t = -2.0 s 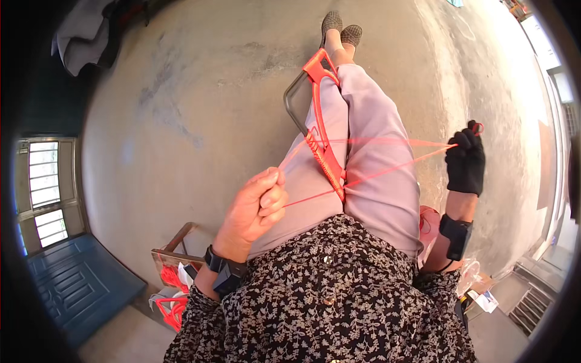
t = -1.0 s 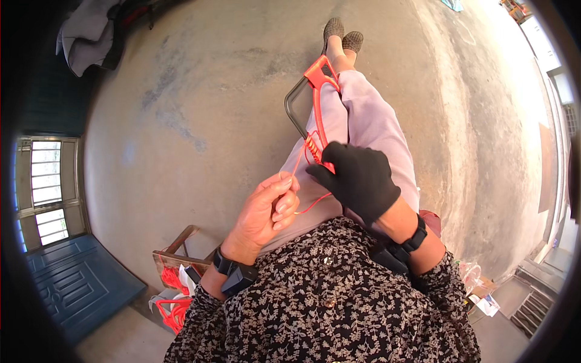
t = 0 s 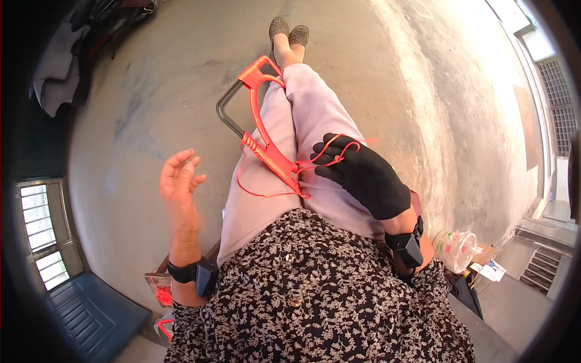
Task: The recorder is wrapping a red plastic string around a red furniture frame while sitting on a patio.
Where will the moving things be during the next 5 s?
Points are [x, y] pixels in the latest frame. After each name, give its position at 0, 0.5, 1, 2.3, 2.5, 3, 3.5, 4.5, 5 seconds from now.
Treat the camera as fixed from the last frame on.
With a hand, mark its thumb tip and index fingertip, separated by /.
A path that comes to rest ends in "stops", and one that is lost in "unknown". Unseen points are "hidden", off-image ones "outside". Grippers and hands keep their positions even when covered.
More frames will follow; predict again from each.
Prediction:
red plastic string: [313, 163] [359, 177] [359, 181] [363, 190] [362, 192] [363, 212] [356, 207] [354, 194] [347, 200]
left hand: [189, 161]/[192, 152] [346, 196]/[352, 184] [349, 191]/[351, 193] [358, 202]/[360, 201] [358, 204]/[361, 203] [356, 212]/[355, 215] [356, 205]/[355, 210] [347, 191]/[349, 197] [347, 212]/[350, 206]
right hand: [348, 152]/[338, 148] [365, 183]/[357, 173] [368, 192]/[370, 179] [370, 202]/[371, 195] [369, 202]/[370, 200] [402, 214]/[402, 211] [390, 203]/[392, 190] [414, 217]/[416, 211] [353, 211]/[351, 191]

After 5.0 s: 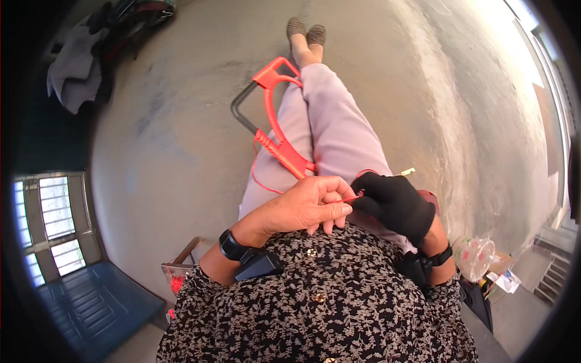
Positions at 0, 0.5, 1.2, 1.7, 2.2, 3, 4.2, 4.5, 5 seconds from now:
red plastic string: [350, 197] [222, 108] [267, 131] [231, 152] [269, 128] [264, 111] [232, 174] [245, 199] [201, 178]
left hand: [350, 210]/[354, 203] [172, 122]/[180, 109] [268, 136]/[274, 131] [214, 138]/[224, 139] [240, 120]/[268, 120] [249, 132]/[255, 127] [193, 174]/[211, 175] [228, 222]/[251, 234] [190, 171]/[215, 167]
right hand: [357, 209]/[354, 188] [312, 111]/[312, 117] [282, 136]/[281, 135] [303, 144]/[295, 135] [275, 128]/[267, 108] [273, 105]/[274, 100] [251, 206]/[253, 203] [246, 183]/[246, 183] [250, 212]/[253, 207]

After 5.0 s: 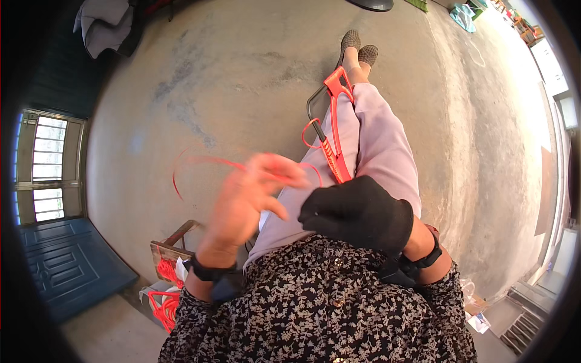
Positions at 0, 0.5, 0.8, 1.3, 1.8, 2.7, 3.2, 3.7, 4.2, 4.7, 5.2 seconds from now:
red plastic string: [263, 171] [278, 171] [321, 183] [286, 111] [309, 116] [321, 200] [292, 207] [299, 192] [304, 178] [309, 180] [312, 179]
left hand: [250, 159]/[278, 163] [228, 167]/[237, 181] [327, 156]/[318, 149] [276, 120]/[277, 119] [305, 122]/[328, 120] [256, 180]/[274, 189] [257, 234]/[265, 239] [289, 146]/[296, 136] [301, 150]/[304, 148] [305, 163]/[305, 167] [303, 147]/[312, 145]
right hand: [315, 220]/[315, 214] [347, 193]/[342, 186] [350, 206]/[346, 208] [367, 121]/[366, 109] [326, 139]/[327, 137] [371, 159]/[357, 165] [335, 165]/[331, 169] [341, 186]/[342, 183] [338, 187]/[339, 188] stops

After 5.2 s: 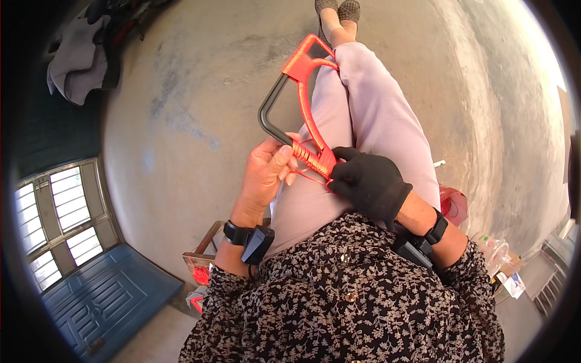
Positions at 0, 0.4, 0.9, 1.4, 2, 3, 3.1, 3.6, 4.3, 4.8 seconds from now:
red and black furniture frame: [308, 118] [307, 122] [308, 122] [296, 125] stops
red plastic string: [304, 175] [307, 178] [317, 182] [300, 165] [310, 167] [210, 226] [275, 222] [319, 206] [320, 200] [290, 103]
left hand: [285, 144]/[298, 137] [300, 154]/[306, 152] [305, 167]/[301, 175] [272, 153]/[284, 126] [305, 138]/[308, 126] [125, 203]/[131, 192] [242, 164]/[243, 148] [307, 180]/[307, 163] [318, 153]/[306, 136] [248, 113]/[270, 107]
right hand: [336, 183]/[340, 181] [334, 183]/[340, 180] [345, 173]/[346, 169] [320, 123]/[319, 116] [310, 131]/[303, 120] [283, 247]/[279, 238] [303, 257]/[299, 250] [348, 252]/[342, 242] [350, 263]/[348, 265] [336, 128]/[327, 114]

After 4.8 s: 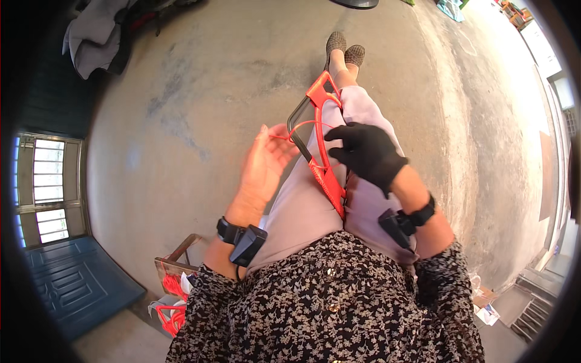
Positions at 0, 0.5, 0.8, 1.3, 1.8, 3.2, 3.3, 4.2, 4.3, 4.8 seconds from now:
red plastic string: [301, 124] [344, 147] [359, 186] [303, 217] [287, 224] [298, 149] [290, 155] [295, 197] [326, 204] [336, 164]
left hand: [264, 125]/[282, 125] [245, 150]/[273, 157] [295, 165]/[343, 196] [248, 193]/[265, 207] [257, 228]/[270, 228] [297, 146]/[296, 143] [277, 145]/[285, 151] [257, 170]/[255, 153] [308, 170]/[303, 155] [281, 147]/[284, 143]
right hand: [336, 152]/[331, 139] [373, 144]/[364, 134] [405, 235]/[403, 230] [383, 180]/[373, 172] [308, 177]/[313, 152] [308, 155]/[303, 140] [333, 150]/[327, 139] [347, 224]/[339, 226] [350, 232]/[343, 232] [383, 147]/[370, 138]

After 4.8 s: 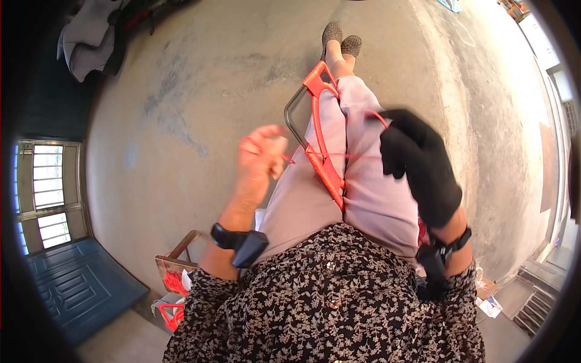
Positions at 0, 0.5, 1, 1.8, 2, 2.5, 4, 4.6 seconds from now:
red plastic string: [336, 155] [304, 147] [304, 121] [308, 133] [308, 138] [309, 140] [366, 226] [287, 191]
left hand: [280, 139]/[283, 134] [293, 136]/[305, 133] [299, 147]/[301, 144] [291, 140]/[296, 135] [279, 127]/[298, 125] [276, 117]/[309, 121] [278, 141]/[310, 162] [267, 196]/[281, 198]
right hand: [385, 136]/[371, 127] [315, 148]/[310, 137] [337, 133]/[334, 116] [329, 140]/[323, 128] [318, 147]/[311, 137] [320, 151]/[311, 148] [417, 282]/[406, 278] [306, 169]/[306, 139]

